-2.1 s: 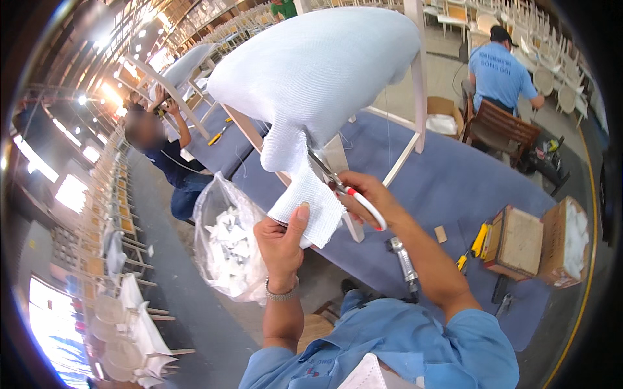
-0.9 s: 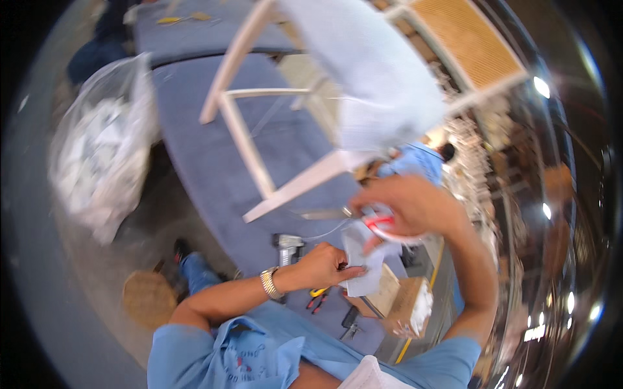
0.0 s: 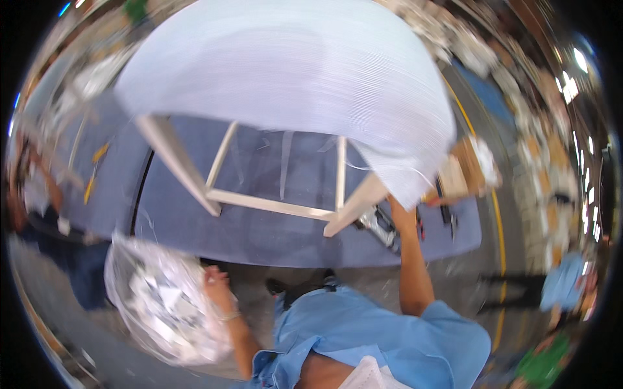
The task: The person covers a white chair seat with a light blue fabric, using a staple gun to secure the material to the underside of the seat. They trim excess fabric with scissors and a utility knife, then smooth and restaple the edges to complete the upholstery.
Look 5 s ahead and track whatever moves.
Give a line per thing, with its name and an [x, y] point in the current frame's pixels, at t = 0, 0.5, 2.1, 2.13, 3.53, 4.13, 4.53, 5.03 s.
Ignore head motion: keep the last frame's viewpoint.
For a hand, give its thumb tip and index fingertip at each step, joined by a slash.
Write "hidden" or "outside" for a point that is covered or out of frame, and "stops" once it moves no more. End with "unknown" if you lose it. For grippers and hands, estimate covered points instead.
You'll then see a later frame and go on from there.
left hand: [216, 269]/[215, 267] [412, 198]/[384, 207] [398, 183]/[397, 198] [396, 183]/[396, 196] [422, 161]/[435, 107] [424, 161]/[440, 103] stops
right hand: [390, 192]/[394, 182] [433, 148]/[451, 109] [442, 151]/[450, 107] [439, 149]/[451, 103] [405, 179]/[407, 176] [409, 169]/[402, 177] [409, 174]/[409, 181] [400, 172]/[398, 177]

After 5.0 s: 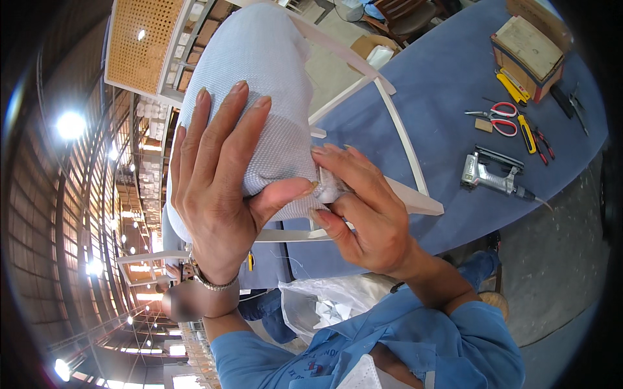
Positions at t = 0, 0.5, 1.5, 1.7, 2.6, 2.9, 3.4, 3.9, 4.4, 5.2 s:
silver pneumatic staple gun: [490, 173] [490, 173] [490, 173] [490, 173] [490, 173] [490, 173] [490, 173] [487, 176] [386, 283] [411, 277]
left hand: [314, 192]/[259, 106] [318, 197]/[256, 107] [303, 212]/[322, 140] [307, 218]/[326, 114] [340, 169]/[339, 129] [337, 162]/[327, 131] [338, 177]/[339, 131] [357, 166]/[354, 126] [376, 159]/[377, 135] [392, 174]/[388, 159]
right hand: [314, 215]/[335, 207] [324, 212]/[340, 208] [330, 202]/[345, 203] [329, 201]/[345, 204] [295, 202]/[280, 106] [266, 192]/[235, 111] [367, 113]/[358, 70] [484, 181]/[484, 159] [406, 262]/[419, 241] [406, 263]/[417, 240]

